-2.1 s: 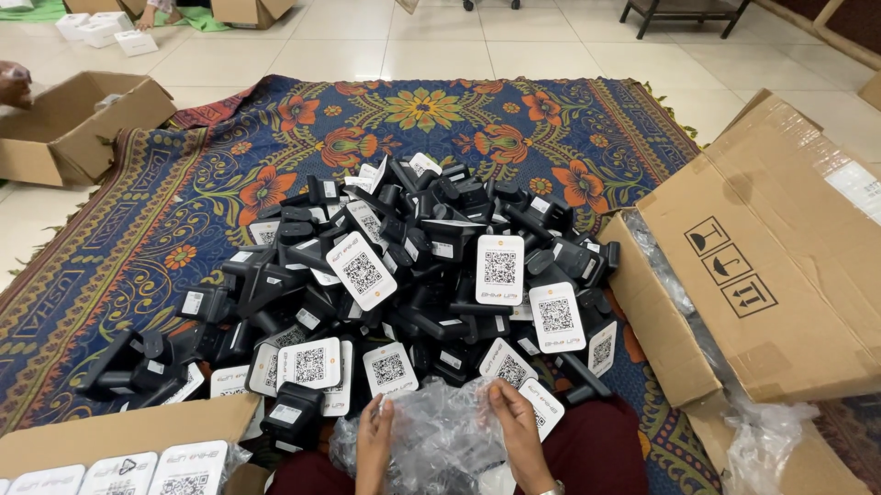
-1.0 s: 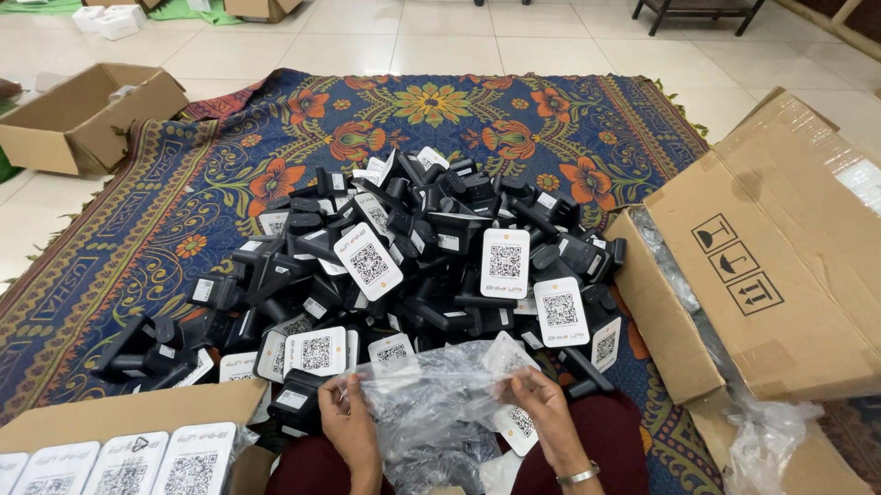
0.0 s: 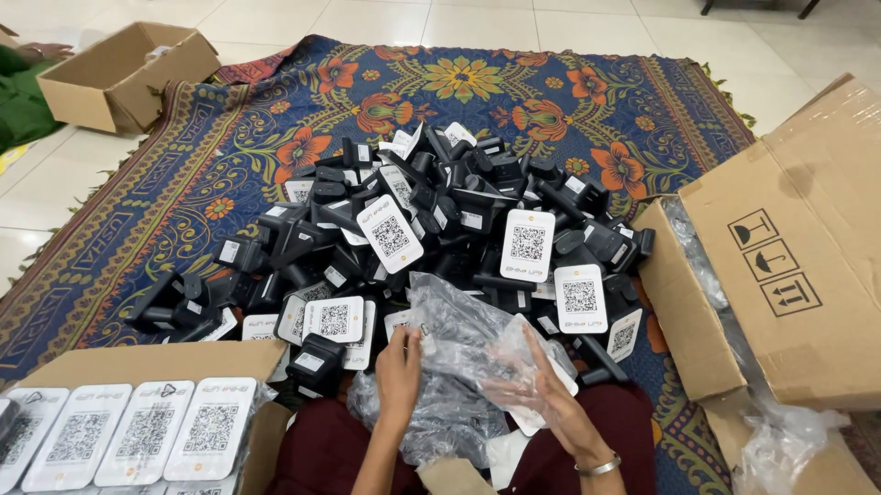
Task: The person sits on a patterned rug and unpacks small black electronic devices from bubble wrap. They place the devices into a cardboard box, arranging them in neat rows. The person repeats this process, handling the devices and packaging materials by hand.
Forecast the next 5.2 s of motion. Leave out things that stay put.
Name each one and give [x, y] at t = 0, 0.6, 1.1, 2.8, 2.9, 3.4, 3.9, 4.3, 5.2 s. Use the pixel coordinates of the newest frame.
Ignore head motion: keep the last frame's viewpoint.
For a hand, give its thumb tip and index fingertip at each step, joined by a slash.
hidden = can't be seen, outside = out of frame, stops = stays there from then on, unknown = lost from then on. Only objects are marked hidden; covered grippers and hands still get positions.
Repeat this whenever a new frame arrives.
clear plastic bag: [471, 341] [482, 332] [469, 333] [444, 366] [447, 368] [464, 370] [460, 392] [461, 394] [466, 401]
black device with white QR code face: [533, 403] [533, 403] [533, 403] [468, 418] [484, 413] [581, 372] [558, 399] [545, 387] [520, 389]
left hand: [415, 331]/[415, 335] [466, 345]/[435, 312] [495, 369]/[497, 341] [424, 369]/[436, 339] [420, 369]/[433, 337] [447, 340]/[454, 318] [476, 353]/[489, 339] [457, 360]/[470, 338] [444, 380]/[464, 341]
right hand: [538, 367]/[527, 327] [553, 364]/[537, 319] [551, 362]/[504, 340] [468, 427]/[477, 419] [482, 413]/[490, 404] [581, 367]/[553, 363] [537, 385]/[517, 373] [519, 385]/[520, 379] [511, 389]/[507, 376]

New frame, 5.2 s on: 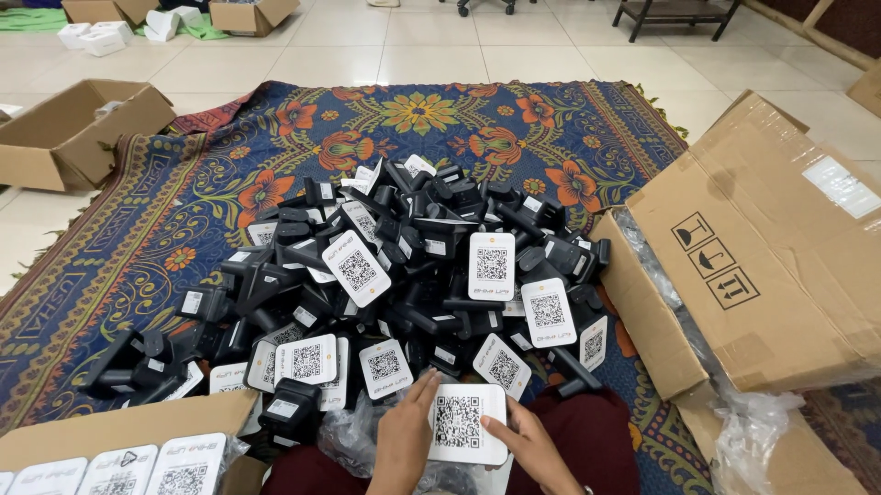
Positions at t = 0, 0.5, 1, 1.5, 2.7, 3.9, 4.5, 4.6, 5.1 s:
clear plastic bag: [440, 433] [434, 399] [431, 416] [418, 429] [412, 437] [412, 438] [297, 391] [247, 395] outside
black device with white QR code face: [464, 422] [429, 404] [422, 430] [411, 451] [409, 452] [407, 444] [285, 387] [235, 395] outside
left hand: [416, 413]/[433, 371] [470, 440]/[495, 394] [427, 432]/[414, 394] [383, 426]/[391, 380] [412, 395]/[416, 389] [407, 431]/[403, 411] [246, 419]/[268, 405] [204, 438]/[224, 415] outside
right hand: [484, 416]/[481, 402] [455, 412]/[458, 415] [433, 430]/[437, 430] [447, 434]/[440, 427] [419, 422]/[420, 411] [463, 417]/[468, 414] [309, 439]/[334, 397] [253, 443]/[288, 392] outside

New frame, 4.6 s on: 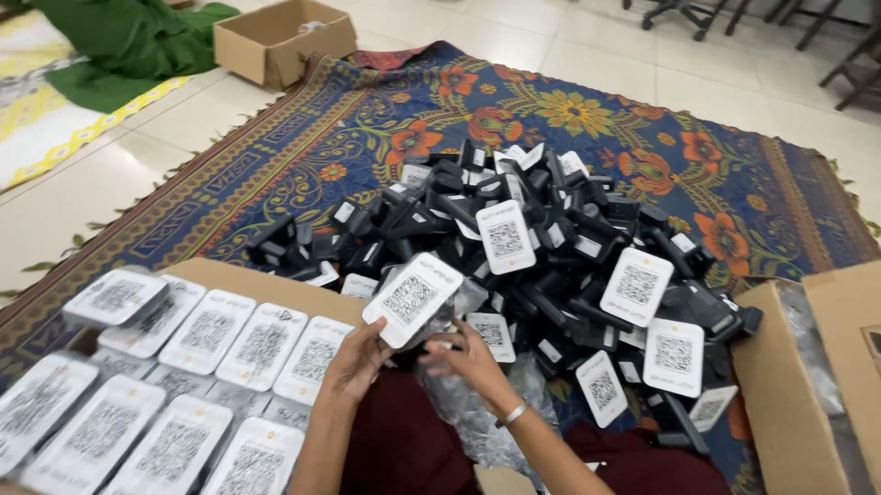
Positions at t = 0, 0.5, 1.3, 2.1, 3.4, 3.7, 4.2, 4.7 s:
clear plastic bag: [420, 302] [103, 306] outside outside outside outside outside outside
black device with white QR code face: [412, 298] [94, 311] outside outside outside outside outside outside
left hand: [383, 321]/[394, 311] [177, 323]/[166, 315] [36, 345]/[51, 353] outside/[33, 336] [24, 365]/[44, 371] [46, 380]/[56, 407] [40, 366]/[10, 344] [84, 344]/[37, 337]
right hand: [432, 342]/[452, 315] [199, 356]/[210, 303] [152, 400]/[154, 358] [85, 411]/[58, 379] [71, 385]/[35, 336] [83, 367]/[28, 373] [93, 367]/[41, 377] [167, 388]/[139, 362]

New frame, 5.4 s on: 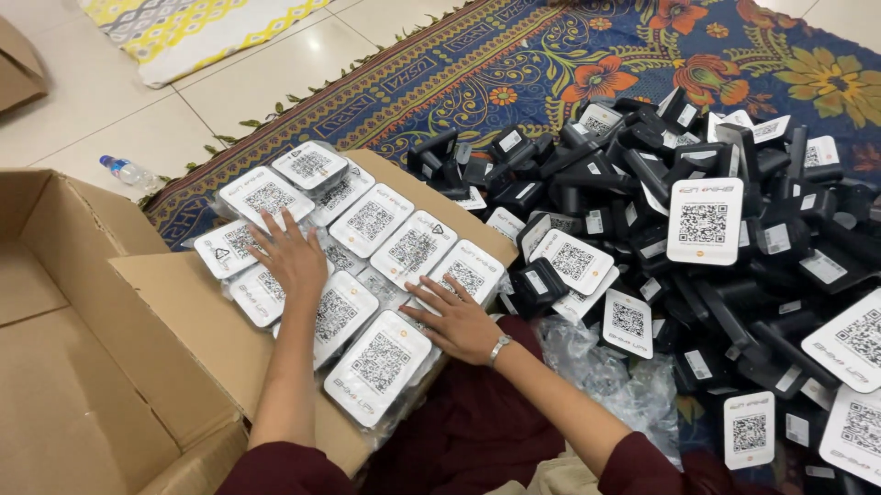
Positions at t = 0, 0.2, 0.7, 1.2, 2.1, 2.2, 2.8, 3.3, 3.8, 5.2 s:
clear plastic bag: [266, 199] [266, 199] [266, 199] [266, 199] [241, 71] [233, 63] [223, 40] [236, 47] stops
black device with white QR code face: [267, 199] [267, 199] [267, 199] [267, 199] [241, 70] [234, 61] [223, 39] [236, 45] stops
cardboard box filled with bagged devices: [344, 282] [344, 282] [350, 288] [346, 277] [294, 158] [286, 148] [276, 121] [304, 118] stops
empty open cardboard box: [69, 351] [69, 351] [69, 351] [69, 351] [69, 351] [69, 351] [69, 351] [69, 351] [18, 359] [299, 301]
left hand: [312, 228]/[282, 209] [363, 270]/[338, 254] [438, 352]/[427, 324] [424, 341]/[415, 313] [357, 231]/[345, 186] [348, 215]/[335, 171] [315, 168]/[310, 126] [189, 214]/[159, 177] [186, 275]/[130, 231] [376, 224]/[358, 207]
right hand: [424, 333]/[400, 307] [436, 356]/[408, 315] [439, 354]/[421, 313] [428, 333]/[413, 300] [429, 298]/[393, 255] [439, 299]/[407, 264] [433, 299]/[414, 284] [438, 310]/[426, 292] [451, 338]/[456, 339] [441, 350]/[462, 299]

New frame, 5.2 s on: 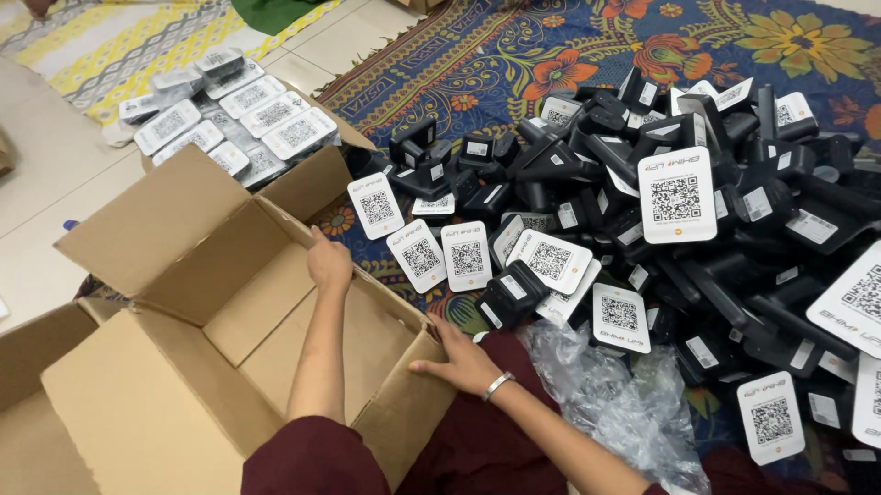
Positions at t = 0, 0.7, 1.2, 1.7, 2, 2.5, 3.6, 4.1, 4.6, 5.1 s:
empty open cardboard box: [255, 337] [269, 334] [315, 327] [502, 321] stops
clear plastic bag: hidden hidden hidden [610, 417] [625, 399] [719, 386] [695, 395] [683, 378] [725, 374] [724, 409]
left hand: [336, 244]/[315, 229] [345, 236]/[336, 235] [382, 236]/[370, 237] [591, 383]/[576, 355] [600, 351]/[591, 346] [667, 361]/[664, 355] [603, 332]/[604, 340] [613, 341]/[610, 337] [619, 345]/[607, 340] [647, 358]/[632, 345]
right hand: [411, 369]/[431, 311] [442, 334]/[434, 335] [476, 372]/[452, 342] [599, 429]/[623, 387] [614, 428]/[637, 399] [757, 421]/[716, 379] [769, 421]/[765, 422] [704, 433]/[688, 416] [832, 453]/[805, 405] [798, 439]/[768, 397]

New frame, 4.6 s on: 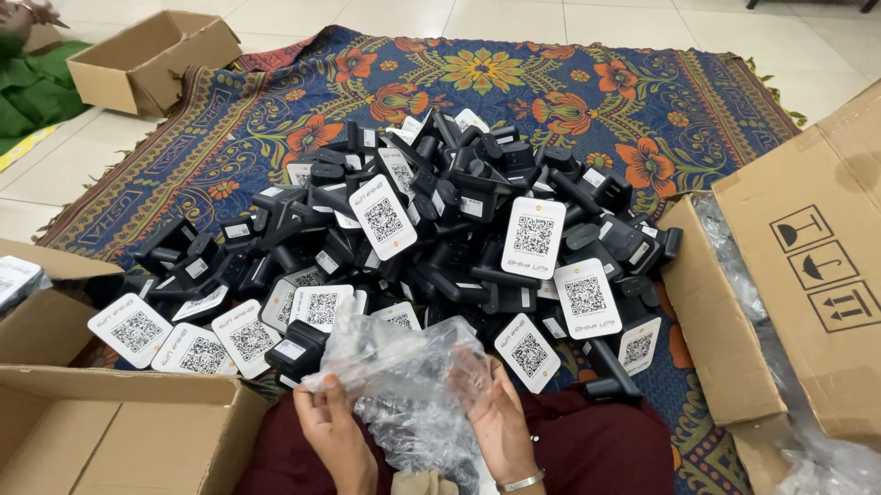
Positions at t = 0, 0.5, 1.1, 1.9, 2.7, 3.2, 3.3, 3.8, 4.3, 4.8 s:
clear plastic bag: [399, 360] [421, 387] [427, 382] [442, 381] [421, 377] [421, 359] [423, 363] [426, 354] [433, 380] [454, 372]
left hand: [331, 377]/[330, 374] [365, 373]/[356, 366] [371, 382]/[354, 340] [389, 326]/[377, 347] [392, 314]/[391, 311] [362, 281]/[356, 279] [361, 283]/[350, 283] [479, 368]/[454, 338] [461, 369]/[459, 376] [450, 343]/[447, 349]
right hand: [490, 380]/[482, 347] [486, 377]/[468, 352] [474, 418]/[476, 353] [492, 447]/[470, 393] [516, 386]/[471, 361] [514, 381]/[498, 347] [516, 383]/[506, 341] [452, 418]/[481, 349] [445, 439]/[456, 369] [504, 370]/[525, 314]

